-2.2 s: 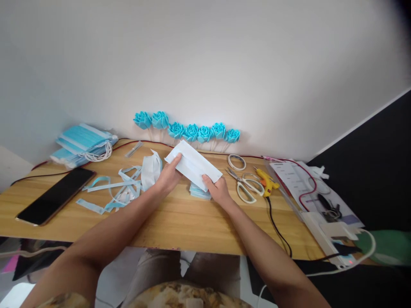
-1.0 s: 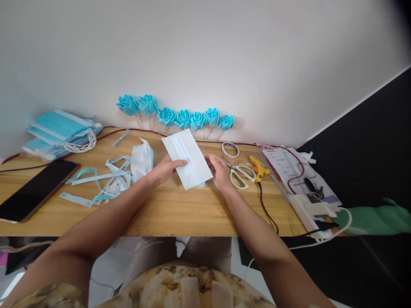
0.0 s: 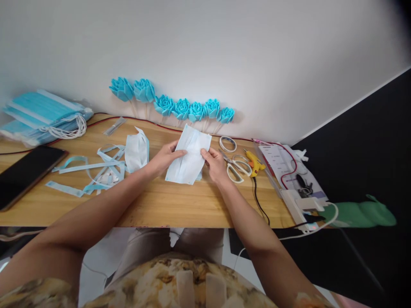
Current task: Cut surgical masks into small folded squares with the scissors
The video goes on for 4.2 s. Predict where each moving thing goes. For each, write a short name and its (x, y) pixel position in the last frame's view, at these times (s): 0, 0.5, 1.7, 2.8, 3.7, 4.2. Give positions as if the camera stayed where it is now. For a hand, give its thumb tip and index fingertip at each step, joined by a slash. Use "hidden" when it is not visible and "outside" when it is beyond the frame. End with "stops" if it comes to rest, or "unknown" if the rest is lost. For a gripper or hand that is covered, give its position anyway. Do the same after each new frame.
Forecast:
pale blue trimmed surgical mask: (189, 155) (187, 161) (188, 162) (190, 164) (189, 168) (186, 150)
left hand: (189, 151)/(190, 145) (192, 151)/(191, 152) (189, 148)/(186, 150) (189, 150)/(184, 153) (193, 151)/(186, 156) (180, 135)/(184, 142)
right hand: (200, 150)/(200, 156) (202, 148)/(199, 152) (208, 146)/(202, 153) (198, 151)/(197, 154) (203, 151)/(200, 151) (195, 154)/(194, 154)

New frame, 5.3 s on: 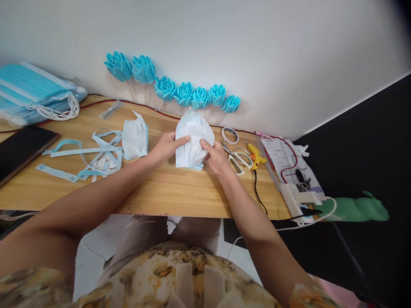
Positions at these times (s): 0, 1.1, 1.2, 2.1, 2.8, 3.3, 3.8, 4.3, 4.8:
pale blue trimmed surgical mask: (194, 139) (199, 134) (196, 132) (202, 126) (198, 126) (190, 124) (201, 142) (201, 138) (194, 135)
left hand: (193, 137)/(190, 140) (189, 133)/(185, 141) (187, 131)/(182, 140) (191, 134)/(185, 143) (194, 138)/(189, 146) (191, 137)/(188, 137) (195, 153)/(195, 152) (187, 134)/(185, 136) (180, 123)/(178, 127)
right hand: (200, 140)/(198, 141) (205, 136)/(201, 135) (206, 136)/(199, 136) (201, 139)/(200, 140) (203, 138)/(200, 139) (204, 137)/(202, 143) (229, 127)/(221, 118) (224, 126)/(220, 133) (218, 129)/(217, 142)

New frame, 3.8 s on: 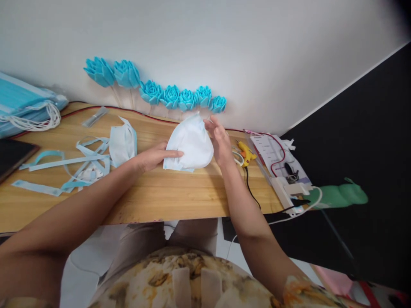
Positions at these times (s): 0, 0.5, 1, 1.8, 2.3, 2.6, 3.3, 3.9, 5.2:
pale blue trimmed surgical mask: (190, 144) (191, 139) (183, 137) (185, 129) (168, 134) (177, 162) (180, 138) (164, 127) (158, 129)
stack of small folded mask squares: (187, 169) (187, 169) (187, 169) (187, 169) (187, 169) (187, 169) (187, 169) (187, 169) (183, 158)
left hand: (185, 155)/(185, 154) (176, 137)/(174, 139) (168, 126)/(167, 130) (160, 116)/(170, 122) (170, 132)/(172, 130) (181, 157)/(182, 156) (189, 152)/(192, 133) (171, 130)/(172, 123) (163, 126)/(165, 121)
right hand: (215, 127)/(209, 118) (211, 127)/(209, 133) (206, 129)/(207, 142) (209, 128)/(204, 136) (194, 139)/(185, 142) (205, 133)/(190, 135) (203, 132)/(203, 135) (227, 160)/(224, 153) (189, 164)/(185, 157)

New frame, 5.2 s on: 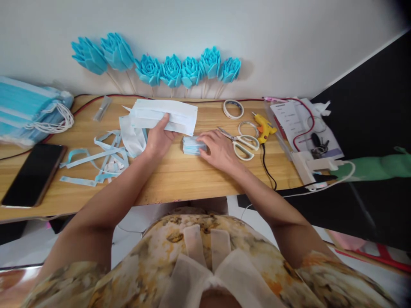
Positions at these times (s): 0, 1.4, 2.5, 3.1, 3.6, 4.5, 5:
pale blue trimmed surgical mask: (164, 115) (168, 117) (151, 96) (142, 71) (156, 89) (159, 90) (159, 91)
white-handled scissors: (239, 143) (239, 143) (239, 141) (211, 115) (210, 118) stops
stack of small folded mask squares: (193, 145) (199, 156) stops
left hand: (168, 111)/(170, 105) (171, 111)/(172, 103) (167, 96)/(154, 77) (166, 68)/(154, 54) (179, 90)/(171, 82) (182, 93)/(173, 87) (182, 92)/(172, 83)
right hand: (201, 148)/(196, 141) (205, 162)/(203, 156) (242, 146)/(237, 131) (201, 124)/(197, 110) (199, 124)/(198, 111) (199, 122)/(200, 113) (197, 122)/(201, 114)

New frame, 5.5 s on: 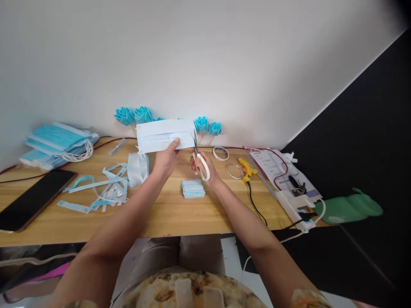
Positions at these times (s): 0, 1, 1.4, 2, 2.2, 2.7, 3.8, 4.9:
pale blue trimmed surgical mask: (165, 135) (171, 138) (173, 139) (170, 136) (172, 136) (175, 138) (178, 141) (178, 140)
left hand: (182, 137)/(175, 135) (187, 142)/(180, 146) (188, 144)/(182, 149) (179, 135)/(179, 136) (178, 133)/(180, 135) (182, 137)/(184, 139) (185, 139)/(186, 144) (185, 140)/(186, 143)
right hand: (193, 157)/(191, 153) (196, 155)/(195, 157) (195, 155)/(195, 158) (189, 156)/(193, 156) (192, 156)/(193, 157) (197, 154)/(196, 158) stops

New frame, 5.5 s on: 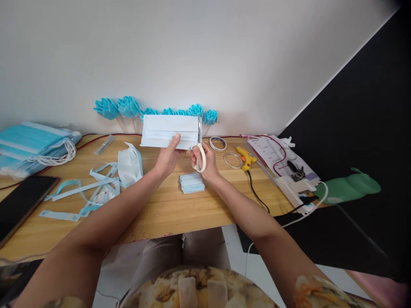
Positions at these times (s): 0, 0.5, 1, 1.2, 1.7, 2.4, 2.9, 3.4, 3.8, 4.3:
pale blue trimmed surgical mask: (171, 132) (162, 129) (149, 120) (133, 109) (141, 114) (169, 131) (170, 132) (177, 146) (181, 144) (168, 143)
white-handled scissors: (200, 146) (196, 148) (192, 151) (189, 153) (206, 142) (209, 141) (205, 142) (207, 142) (213, 137) (199, 149)
left hand: (182, 132)/(181, 134) (172, 127)/(173, 126) (161, 119)/(162, 119) (144, 109)/(145, 106) (149, 110)/(149, 108) (181, 136)/(176, 127) (184, 140)/(179, 131) (191, 162)/(188, 155) (183, 160)/(180, 161) unknown
right hand: (192, 145)/(194, 152) (188, 147)/(189, 150) (184, 153)/(181, 148) (184, 156)/(181, 150) (200, 140)/(199, 137) (197, 142)/(199, 135) (193, 144)/(196, 136) (193, 144)/(199, 136) (199, 139)/(205, 132) (185, 156)/(188, 144)

